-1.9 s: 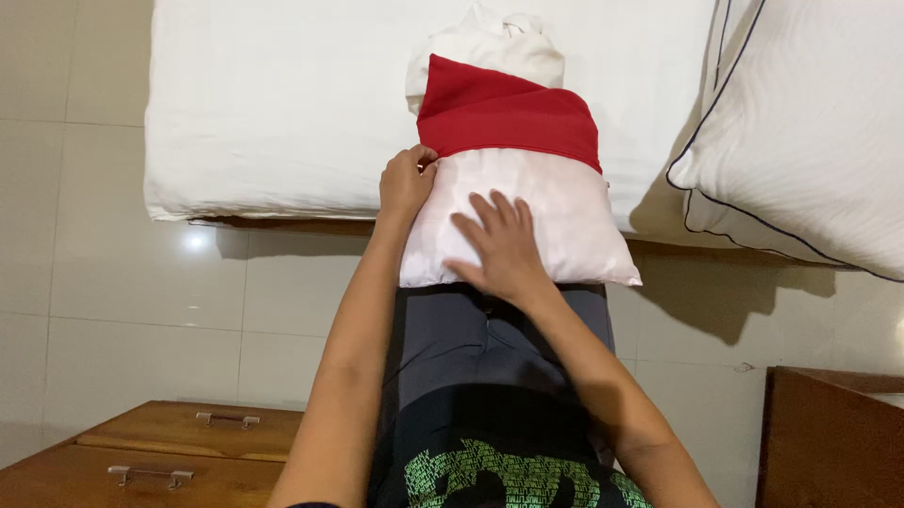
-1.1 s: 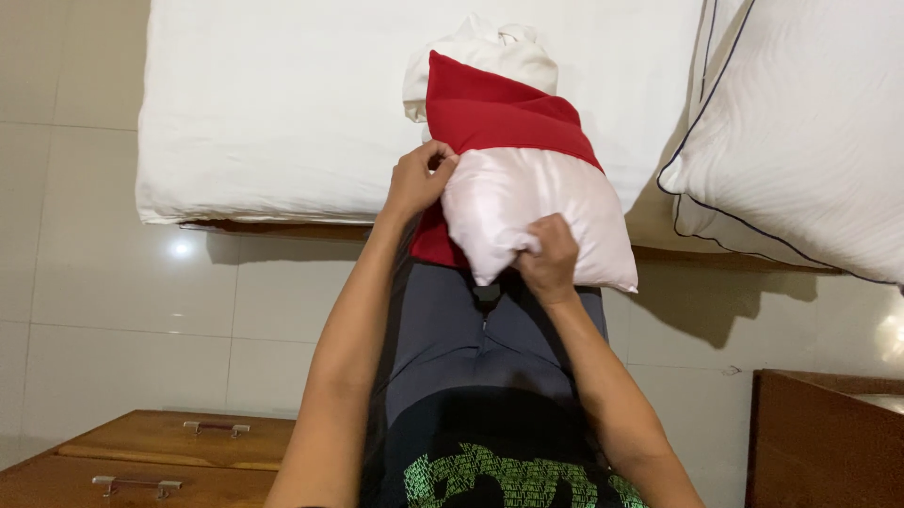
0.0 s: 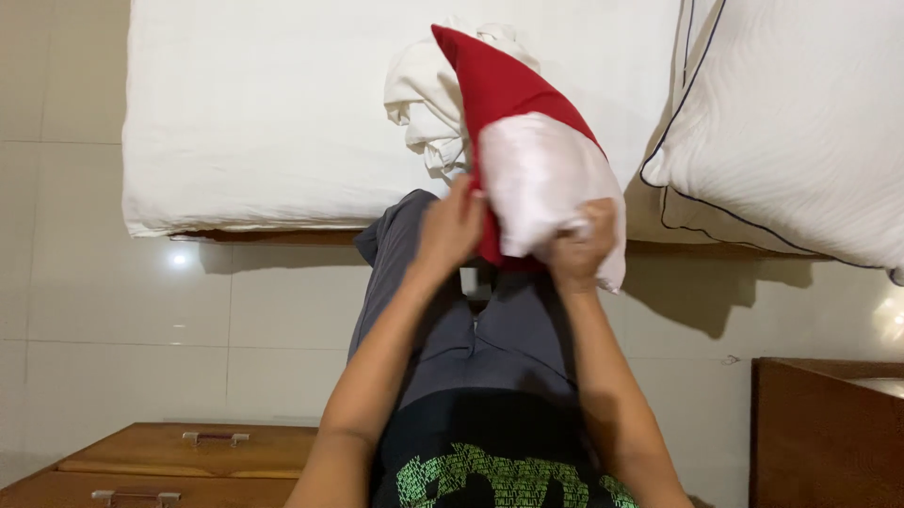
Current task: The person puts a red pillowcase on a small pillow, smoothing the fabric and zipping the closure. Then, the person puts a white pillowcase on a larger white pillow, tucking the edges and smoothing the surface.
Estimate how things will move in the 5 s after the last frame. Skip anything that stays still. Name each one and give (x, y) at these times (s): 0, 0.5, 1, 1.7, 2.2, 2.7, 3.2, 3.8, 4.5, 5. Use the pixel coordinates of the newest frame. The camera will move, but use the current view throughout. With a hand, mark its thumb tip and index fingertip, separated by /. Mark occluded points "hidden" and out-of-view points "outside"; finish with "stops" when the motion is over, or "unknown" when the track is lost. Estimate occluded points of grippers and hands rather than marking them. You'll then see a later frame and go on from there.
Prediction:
red pillowcase: (506, 87) (489, 115) (490, 110) (493, 124) (513, 128) (503, 139) (544, 53) (524, 142) (517, 162) (519, 165)
small white satin pillow: (547, 176) (495, 198) (499, 206) (499, 214) (498, 226) (496, 227) (508, 166) (498, 236) (542, 257) (488, 254)
left hand: (481, 198)/(477, 193) (486, 181)/(484, 157) (500, 210)/(494, 189) (493, 203)/(485, 178) (455, 175)/(452, 163) (443, 184)/(436, 181) (450, 170)/(451, 172) (436, 174)/(452, 179) (411, 178)/(413, 162) (425, 205)/(425, 147)
right hand: (567, 206)/(576, 212) (496, 185)/(497, 177) (482, 156)/(487, 149) (557, 164)/(559, 158) (577, 204)/(575, 197) (582, 186)/(566, 197) (588, 182)/(608, 100) (477, 193)/(506, 135) (462, 231)/(449, 203) (545, 251)/(538, 242)

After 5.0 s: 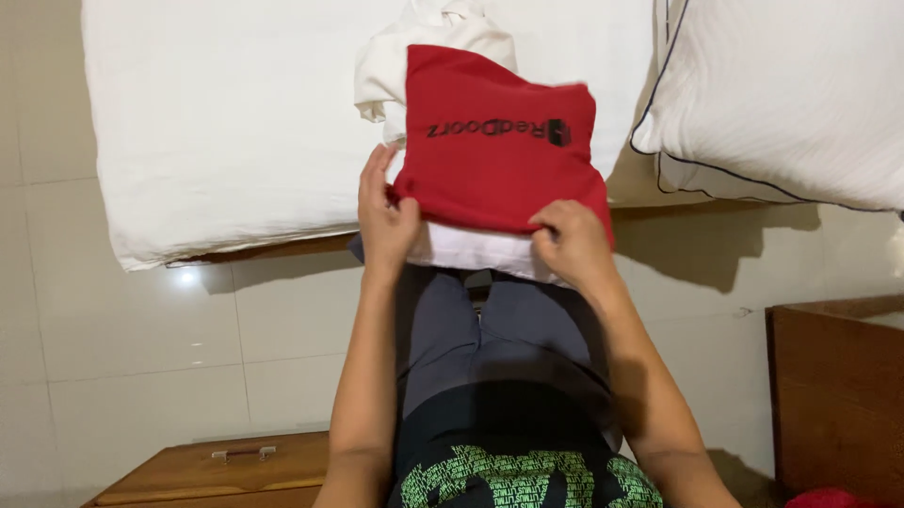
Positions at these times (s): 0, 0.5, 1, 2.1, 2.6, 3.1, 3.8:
red pillowcase: (500, 148) (487, 153) (491, 153) (482, 159) (481, 160) (493, 129) (482, 41)
small white satin pillow: (480, 246) (469, 258) (550, 257) (534, 277) (533, 275) (550, 223) (511, 140)
left hand: (408, 205)/(397, 145) (576, 280)/(597, 207) (569, 211)/(584, 205) (529, 266)/(545, 221) (532, 267)/(537, 246) (517, 197)/(542, 144) (398, 162)/(383, 137)
right hand: (540, 233)/(531, 225) (607, 195)/(598, 187) (578, 207)/(570, 195) (559, 197)/(563, 182) (567, 192)/(571, 189) (579, 126)/(574, 105) (360, 189)/(355, 150)

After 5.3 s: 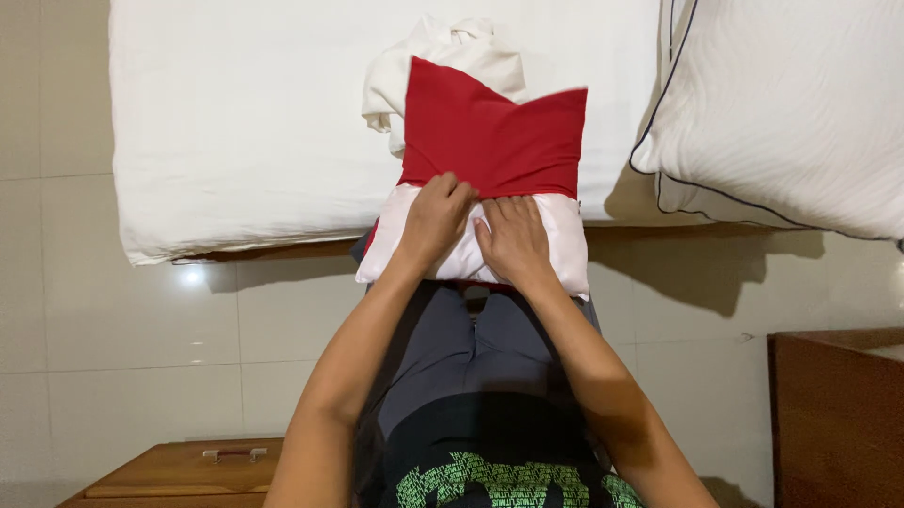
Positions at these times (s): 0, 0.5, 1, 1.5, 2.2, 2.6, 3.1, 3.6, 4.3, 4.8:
red pillowcase: (489, 141) (484, 129) (483, 133) (489, 136) (494, 131) (484, 122) (479, 125) (480, 129) stops
small white satin pillow: (477, 229) (487, 222) (482, 223) (480, 231) (497, 226) (501, 218) (479, 222) (478, 225) (490, 223) (501, 218)
left hand: (477, 197)/(467, 200) (438, 177)/(436, 173) (410, 179)/(404, 170) (404, 185)/(398, 173) (407, 194)/(408, 185) (494, 207)/(499, 184) (550, 254)/(563, 189) (551, 269)/(561, 202) (408, 197)/(410, 186) (408, 200)/(405, 194)
right hand: (474, 222)/(484, 201) (559, 187)/(547, 177) (569, 201)/(571, 191) (568, 212)/(569, 207) (595, 188)/(589, 175) (581, 183)/(582, 175) (583, 187)/(573, 186) (583, 205)/(577, 193) (455, 286)/(413, 222) (466, 238)/(439, 205)

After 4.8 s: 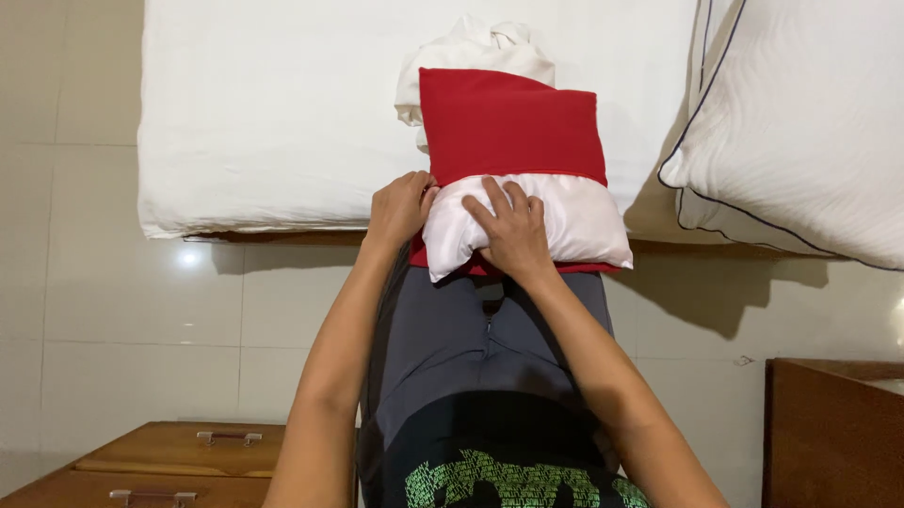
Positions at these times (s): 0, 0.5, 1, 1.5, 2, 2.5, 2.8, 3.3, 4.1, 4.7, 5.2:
red pillowcase: (511, 130) (520, 129) (517, 133) (507, 128) (533, 139) (537, 145) (531, 145) (536, 144) (521, 130) (509, 53) (513, 94)
small white satin pillow: (525, 217) (522, 219) (515, 223) (504, 221) (514, 232) (520, 233) (516, 235) (519, 234) (528, 216) (510, 122) (457, 164)
left hand: (434, 191)/(431, 185) (475, 184)/(474, 174) (498, 196)/(498, 192) (550, 205)/(559, 178) (542, 219)/(559, 190) (468, 183)/(480, 168) (429, 192)/(436, 179) (442, 192)/(448, 181) (474, 188)/(445, 151) (496, 131)/(500, 79) (445, 170)/(468, 151)
right hand: (487, 234)/(465, 199) (508, 216)/(524, 190) (519, 210)/(518, 193) (592, 172)/(592, 155) (611, 224)/(612, 225) (613, 230)/(614, 226) (613, 229)/(609, 220) (614, 229)/(611, 220) (629, 188)/(616, 174) (513, 185)/(518, 175) (487, 136)/(458, 87)

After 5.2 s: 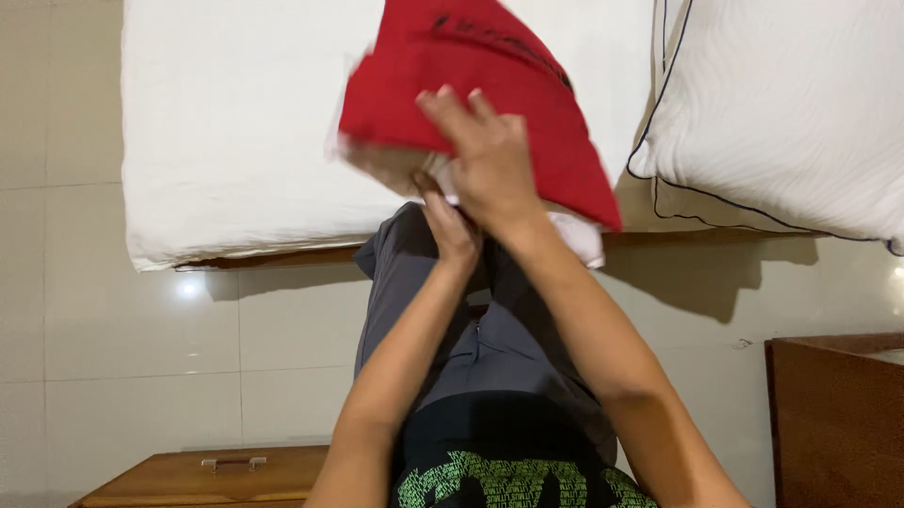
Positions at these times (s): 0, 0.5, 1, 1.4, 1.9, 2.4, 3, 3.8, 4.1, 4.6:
red pillowcase: (477, 102) (493, 157) (489, 173) (490, 164) (490, 163) (466, 167) (458, 179) (457, 178) (461, 181) (469, 185)
small white satin pillow: (431, 172) (559, 258) (565, 284) (555, 272) (557, 248) (477, 210) (461, 204) (458, 202) (524, 290) (535, 296)
left hand: (420, 179)/(443, 160) (435, 221)/(356, 202) (395, 219)/(385, 198) (549, 277)/(563, 220) (546, 198)/(566, 179) (536, 259)/(555, 248) (512, 195)/(508, 159) (510, 199)/(504, 161) (508, 197)/(502, 158) (497, 186)/(496, 186)
right hand: (455, 143)/(422, 99) (490, 230)/(467, 189) (485, 259)/(471, 237) (583, 246)/(583, 231) (584, 203)/(578, 195) (546, 194)/(556, 171) (547, 162)/(545, 164) (534, 173)/(529, 177) (541, 191)/(544, 203) (555, 173)/(565, 169)

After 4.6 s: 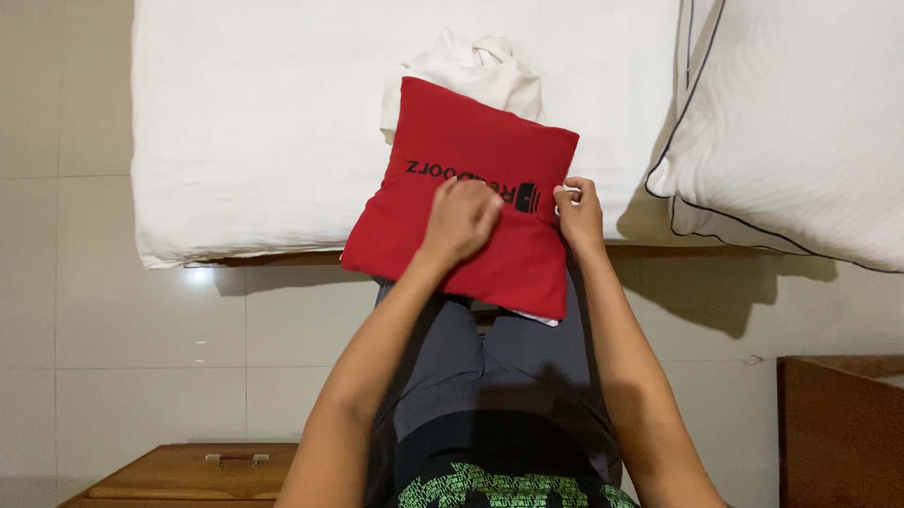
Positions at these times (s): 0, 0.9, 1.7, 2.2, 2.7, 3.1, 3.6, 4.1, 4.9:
red pillowcase: (469, 200) (477, 198) (546, 110) (550, 120) (479, 147) (476, 140) (479, 148) (483, 147) (486, 140)
small white satin pillow: (534, 316) (542, 311) (554, 202) (540, 201) (481, 234) (470, 228) (463, 243) (476, 234) (487, 229)
left hand: (497, 205)/(496, 204) (401, 166)/(393, 182) (460, 186)/(476, 167) (493, 187)/(472, 143) (391, 254)/(394, 210) (409, 190)/(411, 183) (396, 210)/(392, 207) (419, 223)/(423, 207) (513, 183)/(512, 188)
right hand: (557, 189)/(567, 184) (547, 199)/(553, 211) (452, 239)/(456, 187) (625, 203)/(642, 214) (553, 233)/(569, 219) (520, 202)/(521, 196) (514, 211)/(521, 207) (501, 252)/(516, 221) (514, 260)/(505, 221)

